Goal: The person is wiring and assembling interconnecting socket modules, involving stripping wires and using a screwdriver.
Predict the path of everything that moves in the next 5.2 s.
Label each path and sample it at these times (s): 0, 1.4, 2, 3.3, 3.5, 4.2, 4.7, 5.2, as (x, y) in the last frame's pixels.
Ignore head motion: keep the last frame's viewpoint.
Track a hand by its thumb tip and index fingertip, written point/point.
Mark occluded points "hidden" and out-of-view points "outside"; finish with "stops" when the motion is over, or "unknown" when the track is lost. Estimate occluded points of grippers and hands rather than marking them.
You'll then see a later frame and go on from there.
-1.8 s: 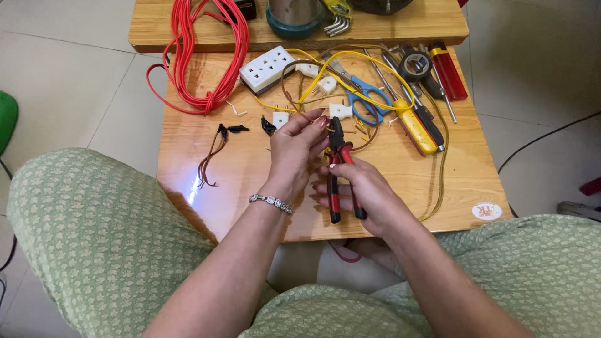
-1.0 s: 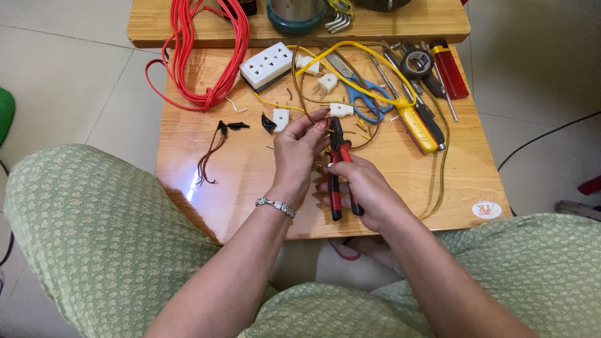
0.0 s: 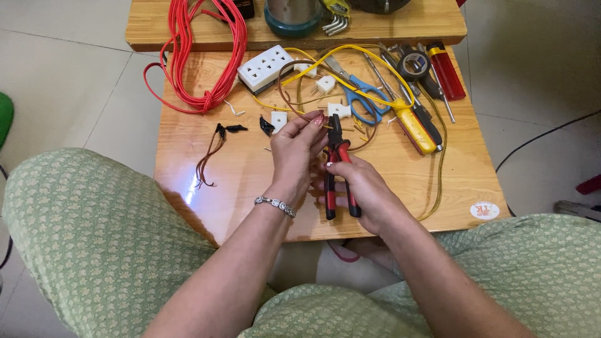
red and black pliers: (338, 153) (338, 152) (322, 167) (315, 170) (313, 171) stops
brown wire: (284, 68) (279, 82) (281, 64) (287, 62) (289, 60) (295, 59) stops
left hand: (321, 119)/(317, 113) (319, 113)/(316, 119) (280, 104)/(281, 99) (271, 99)/(288, 101) (281, 103)/(289, 102) (283, 106)/(291, 106) stops
right hand: (327, 166)/(323, 162) (328, 164)/(323, 160) (316, 181)/(314, 174) (310, 184)/(305, 180) (307, 186)/(303, 186) (305, 188)/(300, 188) (305, 187)/(301, 187) (307, 192)/(302, 192)

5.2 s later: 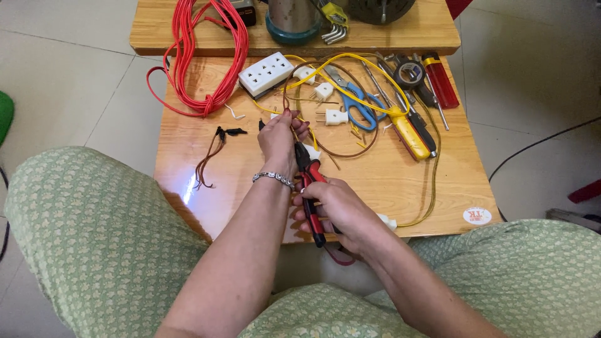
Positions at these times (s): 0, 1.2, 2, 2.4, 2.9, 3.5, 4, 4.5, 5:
brown wire: (298, 66) (301, 67) (302, 68) (306, 68) stops
left hand: (284, 112)/(293, 113) (286, 110)/(295, 113) (285, 113)/(294, 115) (289, 112)/(299, 116) (291, 113)/(301, 117) (291, 115)/(301, 118) (299, 116)/(307, 123) (300, 121)/(305, 121) (298, 117)/(302, 118)
right hand: (307, 194)/(301, 194) (304, 195)/(301, 194) (304, 185)/(300, 187) (305, 187)/(303, 188) (306, 190)/(304, 190) (306, 191)/(304, 191) (315, 183)/(314, 184) stops

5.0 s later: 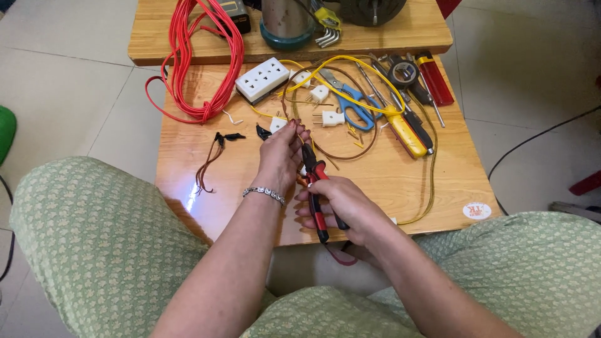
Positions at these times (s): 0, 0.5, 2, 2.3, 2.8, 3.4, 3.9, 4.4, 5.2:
red and black pliers: (315, 176) (313, 177) (323, 202) (321, 201) (323, 200) (326, 201) (327, 204) (340, 195) (360, 172)
brown wire: (300, 71) (298, 74) (297, 74) (296, 75) (296, 76) (299, 76) (300, 76) (303, 72) (288, 87)
left hand: (291, 121)/(295, 122) (285, 116)/(297, 117) (279, 105)/(293, 104) (278, 109)/(291, 107) (280, 108)/(294, 107) (283, 107)/(297, 108) (284, 107)/(298, 108) (279, 102)/(298, 103) (307, 147)/(301, 145)
right hand: (310, 190)/(306, 191) (310, 192)/(306, 193) (322, 220)/(318, 223) (321, 218)/(312, 225) (326, 220)/(315, 219) (329, 221)/(317, 226) (331, 225)/(320, 231) (340, 214)/(330, 217) (365, 195)/(357, 192)

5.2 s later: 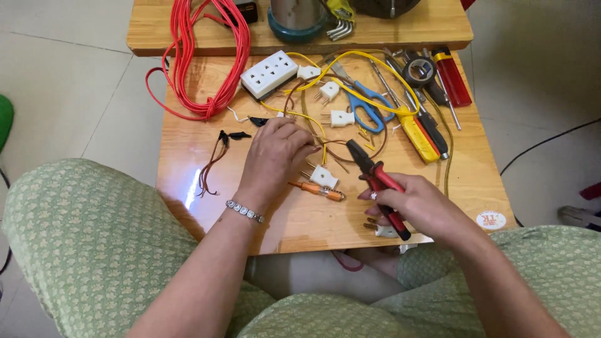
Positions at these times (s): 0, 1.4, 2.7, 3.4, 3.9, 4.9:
red and black pliers: (374, 176) (336, 137) (334, 138) (336, 137) (353, 123) (369, 143)
brown wire: (300, 84) (284, 97) (284, 97) (289, 94) stops
left hand: (318, 148)/(312, 146) (322, 124)/(322, 120) (320, 122)/(322, 127) (321, 123)/(325, 132) (308, 128)/(311, 129) (285, 124)/(293, 128)
right hand: (379, 200)/(370, 196) (333, 153)/(332, 158) (329, 149)/(325, 150) (331, 146)/(334, 142) (349, 134)/(348, 133) (375, 157)/(373, 139)

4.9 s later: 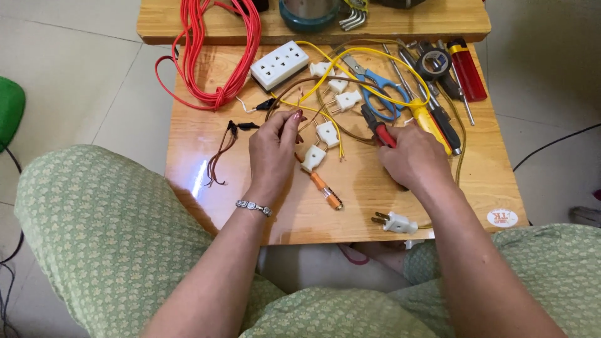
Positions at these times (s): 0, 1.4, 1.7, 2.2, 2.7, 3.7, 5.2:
red and black pliers: (381, 134) (358, 109) stops
orange tester screwdriver: (323, 187) (322, 188) (336, 158) (332, 139) stops
white two-pin plug: (314, 157) (314, 157) (313, 139) (296, 116) stops
left hand: (295, 115)/(303, 120) (301, 131)/(304, 136) (299, 130)/(301, 134) (310, 138)/(309, 138) (316, 144)/(318, 146) (332, 171)/(331, 163) (324, 152)/(321, 149)
right hand: (386, 151)/(384, 132) (325, 208)/(341, 189) (344, 171)/(352, 162) (338, 154)/(349, 142) (333, 144)/(336, 128) (337, 163)/(341, 165) (336, 159)/(331, 148)

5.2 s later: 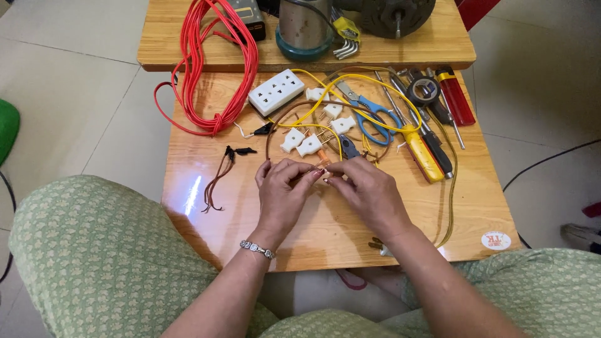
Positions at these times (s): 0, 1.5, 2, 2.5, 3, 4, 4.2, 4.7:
left hand: (320, 174)/(318, 171) (325, 176)/(323, 173) (323, 175)/(320, 173) (325, 178)/(323, 174) (327, 180)/(325, 175) (329, 188)/(328, 183) stops
right hand: (332, 182)/(327, 171) (339, 173)/(336, 182) (337, 181)/(334, 168) (341, 175)/(341, 187) (339, 180)/(336, 187) (345, 187)/(348, 197) (345, 186)/(347, 196) (345, 174)/(336, 159)

